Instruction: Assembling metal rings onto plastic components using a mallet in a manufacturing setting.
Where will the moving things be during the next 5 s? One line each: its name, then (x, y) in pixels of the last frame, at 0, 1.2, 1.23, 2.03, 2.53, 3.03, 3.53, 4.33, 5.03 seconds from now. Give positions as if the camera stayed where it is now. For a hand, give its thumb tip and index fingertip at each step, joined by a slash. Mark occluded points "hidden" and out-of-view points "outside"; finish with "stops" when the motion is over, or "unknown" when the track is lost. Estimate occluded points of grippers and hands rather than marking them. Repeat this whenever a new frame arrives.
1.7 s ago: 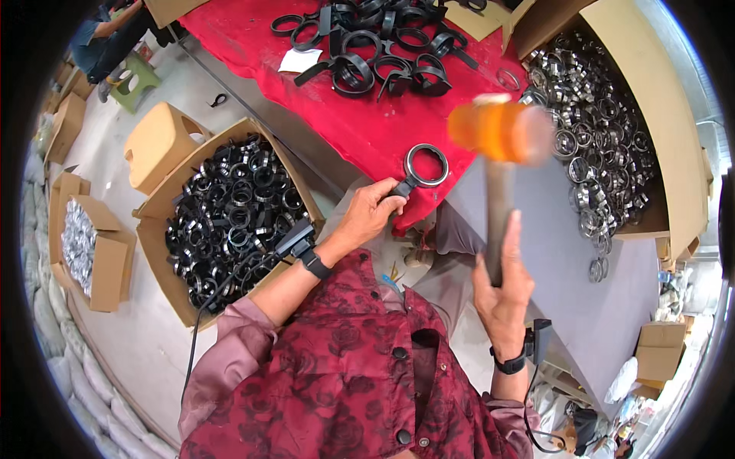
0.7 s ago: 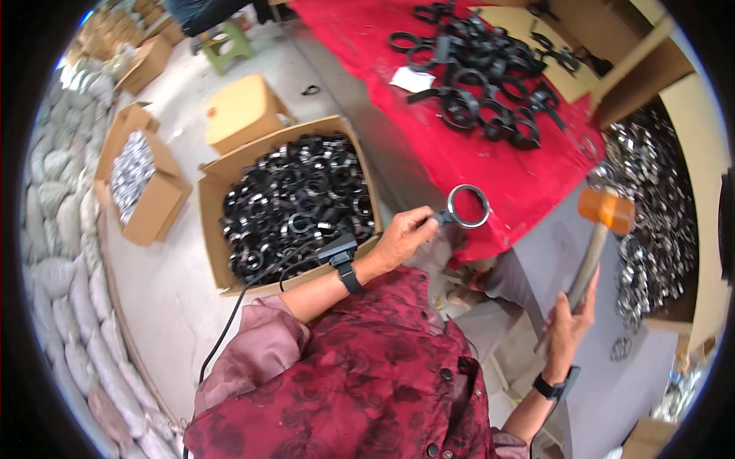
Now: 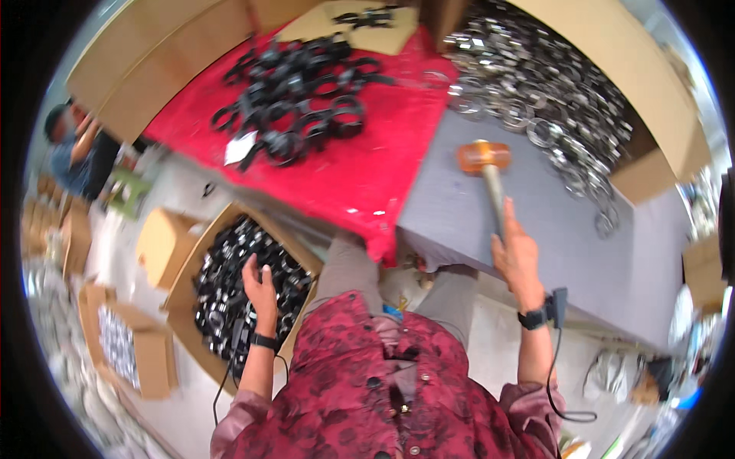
mallet with orange head: (491, 181) (508, 193) stops
shiny metal ring: hidden hidden hidden (505, 146) (505, 146) (507, 138) (473, 163) (415, 186) (412, 222)
left hand: (269, 266)/(257, 254) (350, 194)/(351, 175) (347, 194)/(349, 175) (349, 189)/(351, 173) (358, 186)/(362, 169) (367, 186)/(370, 168) (397, 193)/(398, 173) (412, 198)/(410, 198) (384, 228)/(397, 220)
right hand: (499, 241)/(514, 200) (544, 120)/(558, 121) (538, 116)/(551, 118) (575, 160)/(589, 155) (567, 177)/(580, 163) (518, 157)/(514, 150) (487, 175)/(481, 171) (479, 179)/(483, 176) (409, 254)/(420, 199)

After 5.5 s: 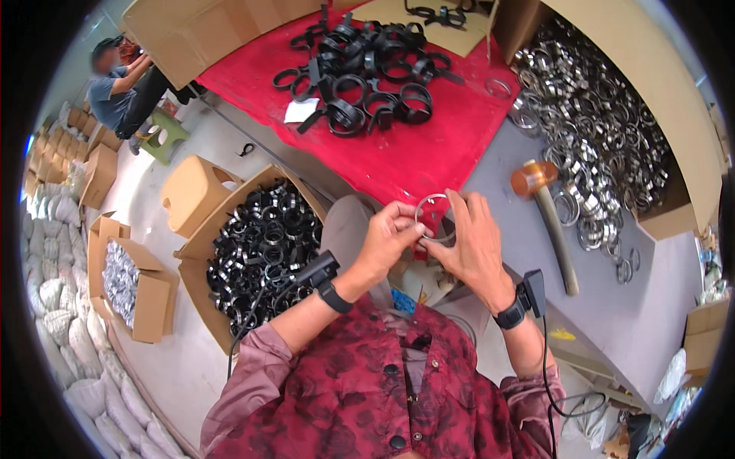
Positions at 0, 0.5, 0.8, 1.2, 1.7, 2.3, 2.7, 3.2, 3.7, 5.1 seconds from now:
shiny metal ring: (436, 217) (469, 217) (467, 215) (468, 208) (428, 254) (439, 280) (410, 288) (414, 271) (396, 273) (391, 282)
black plastic ring holder: (346, 119) (346, 119) (348, 119) (350, 127) (403, 244) (412, 263) (404, 262) (390, 267) (392, 274) (388, 282)
left hand: (421, 225)/(420, 214) (340, 129)/(341, 106) (341, 103)/(343, 92) (332, 121)/(336, 109) (387, 255)/(392, 240) (401, 288)/(420, 267) (377, 268)/(407, 269) (391, 299)/(383, 245) (384, 293)/(388, 249) (371, 302)/(389, 254)
right hand: (431, 241)/(451, 192) (457, 235)/(477, 192) (456, 233)/(477, 194) (469, 225)/(465, 189) (450, 241)/(425, 235) (470, 289)/(423, 261) (430, 299)/(406, 260) (407, 298)/(424, 234) (395, 302)/(401, 248) (395, 308)/(387, 254)

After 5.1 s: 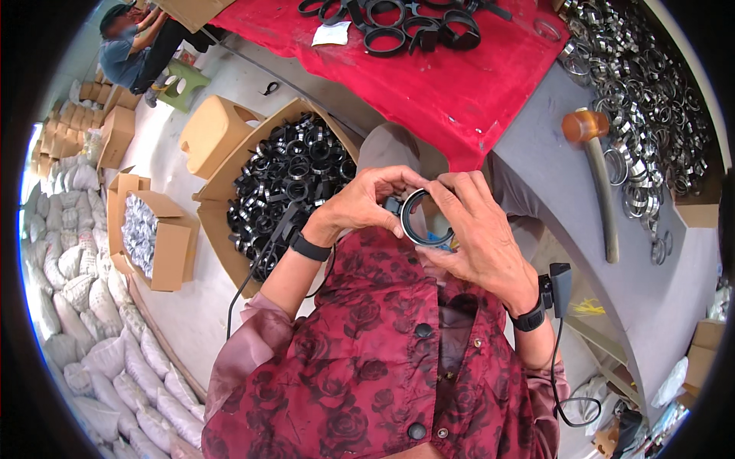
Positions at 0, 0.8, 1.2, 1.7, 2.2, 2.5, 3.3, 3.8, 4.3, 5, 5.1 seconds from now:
mallet with orange head: (595, 156) (595, 156) (595, 156) (592, 160) (597, 160) (594, 142) (520, 109) (539, 72) (562, 74) (631, 99) (558, 143)
shiny metal ring: (428, 217) (443, 199) (446, 191) (460, 112) (467, 116) (468, 115) (471, 118) (469, 117) (475, 118) (466, 113) (470, 112)
black plastic ring holder: (425, 217) (439, 199) (442, 190) (457, 114) (465, 118) (465, 119) (468, 120) (466, 121) (473, 122) (464, 117) (467, 116)
left hand: (404, 239)/(427, 186) (421, 225)/(439, 170) (424, 218)/(440, 162) (456, 135)/(439, 93) (460, 140)/(441, 100) (464, 140)/(442, 101) (465, 139)/(445, 101) (453, 144)/(429, 100) (456, 144)/(427, 95) (460, 143)/(439, 106) (461, 145)/(441, 107)
right hand: (432, 247)/(428, 182) (448, 187)/(450, 167) (450, 173)/(452, 162) (591, 193)/(605, 174) (596, 192)/(593, 183) (593, 201)/(595, 158) (537, 200)/(537, 131) (547, 177)/(554, 97) (550, 167)/(578, 99) (580, 186)/(617, 125) (542, 221)/(562, 166)

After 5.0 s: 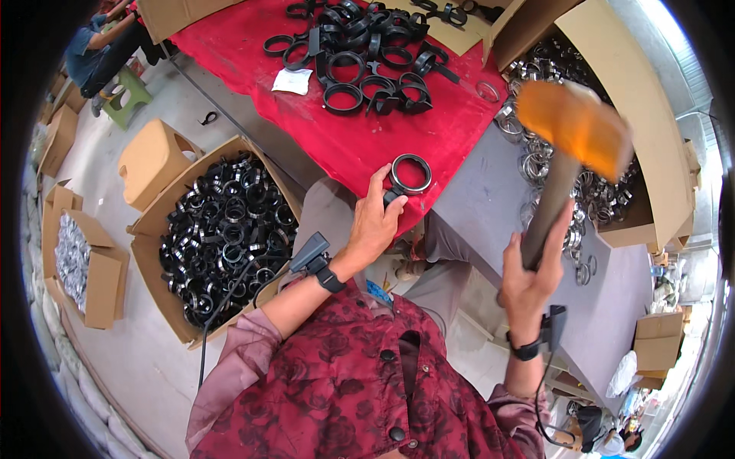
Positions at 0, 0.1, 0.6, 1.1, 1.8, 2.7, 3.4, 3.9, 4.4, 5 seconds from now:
mallet with orange head: (563, 170) (493, 203) (446, 189) (480, 153) (497, 191) (493, 201) (500, 203) stops
shiny metal ring: (411, 173) (414, 172) (410, 175) (409, 171) (241, 187) hidden hidden hidden hidden hidden
black plastic ring holder: (409, 177) (412, 175) (408, 178) (407, 175) (241, 190) hidden hidden hidden hidden hidden
black plastic ring holder: hidden hidden hidden hidden hidden hidden (406, 36) (459, 217) (422, 232) (445, 192)
shiny metal ring: hidden hidden hidden hidden (537, 224) (537, 224) (537, 224) (537, 224) (531, 223) (477, 235)
left hand: (403, 200)/(387, 165) (404, 202)/(388, 166) (404, 210)/(370, 157) (404, 206)/(369, 156) (250, 217)/(229, 197) (364, 74)/(367, 72) (347, 22)/(355, 25) (429, 220)/(437, 187) (406, 234)/(405, 228) (437, 218)/(436, 208)
right hand: (512, 239)/(548, 194) (477, 267)/(496, 224) (458, 267)/(458, 211) (481, 238)/(499, 182) (492, 253)/(512, 205) (485, 244)/(503, 210) (501, 235)/(520, 211) (474, 243)/(485, 223) (519, 237)/(528, 229) (475, 269)/(479, 265)

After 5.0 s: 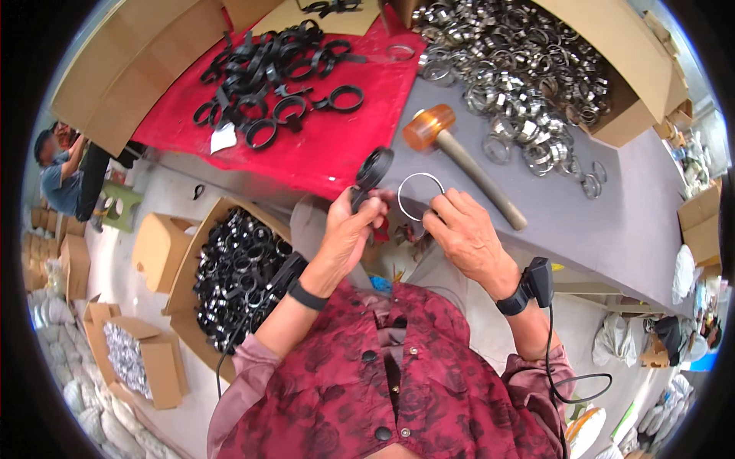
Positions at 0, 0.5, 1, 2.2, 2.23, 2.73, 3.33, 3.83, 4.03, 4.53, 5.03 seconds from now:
black plastic ring holder: (373, 170) (360, 180) (365, 191) (351, 205) (352, 208) (344, 215) (364, 245) (360, 247) (361, 246) (365, 242) (376, 243)
shiny metal ring: (421, 196) (391, 215) (388, 226) (377, 236) (377, 238) (401, 238) (366, 246) (362, 249) (363, 248) (366, 243) (377, 243)
left hand: (375, 198)/(375, 189) (369, 214)/(365, 202) (368, 215)/(368, 200) (357, 219)/(355, 217) (357, 220)/(355, 217) (328, 213)/(322, 215) (336, 228)/(332, 231) (340, 229)/(329, 232) (339, 229)/(330, 233) (333, 234)/(330, 232) (343, 250)/(347, 227)
right hand: (439, 230)/(438, 224) (396, 245)/(402, 185) (396, 253)/(392, 196) (382, 266)/(386, 204) (384, 269)/(384, 207) (390, 264)/(408, 209) (352, 271)/(374, 212) (352, 272)/(372, 215) (351, 272)/(372, 216) (348, 271)/(374, 212) (362, 271)/(384, 209)

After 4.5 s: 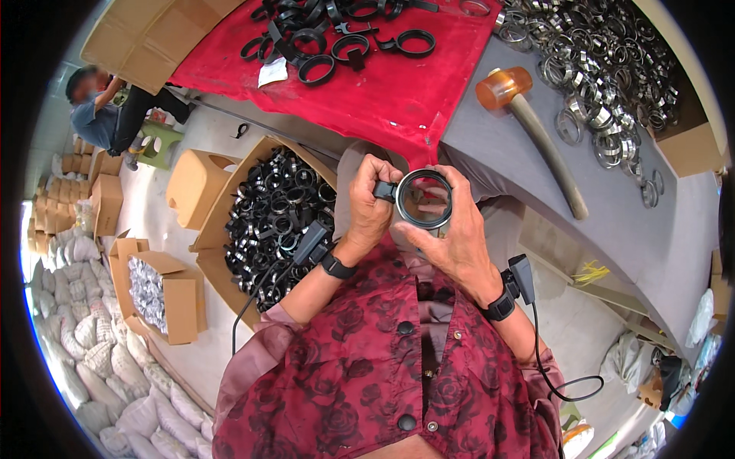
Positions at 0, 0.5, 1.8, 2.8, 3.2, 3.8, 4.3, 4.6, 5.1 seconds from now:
black plastic ring holder: (423, 197) (435, 201) (427, 205) (440, 183) (409, 122) (420, 125) (427, 138) (423, 147) (422, 164)
shiny metal ring: (425, 199) (437, 201) (430, 205) (442, 183) (411, 120) (421, 122) (430, 140) (425, 150) (424, 166)
left hand: (387, 183)/(384, 181) (397, 203)/(405, 178) (413, 201)/(406, 190) (399, 192)/(403, 189) (388, 151)/(396, 162) (404, 150)/(413, 163) (418, 157)/(395, 171) (419, 168)/(405, 140) (410, 173)/(404, 170)
right hand: (400, 227)/(440, 166) (415, 229)/(452, 165) (448, 202)/(446, 165) (451, 150)/(441, 163) (532, 128)/(544, 106) (517, 168)/(516, 148) (439, 141)/(453, 137) (441, 147)/(451, 142) (443, 166)/(451, 159)

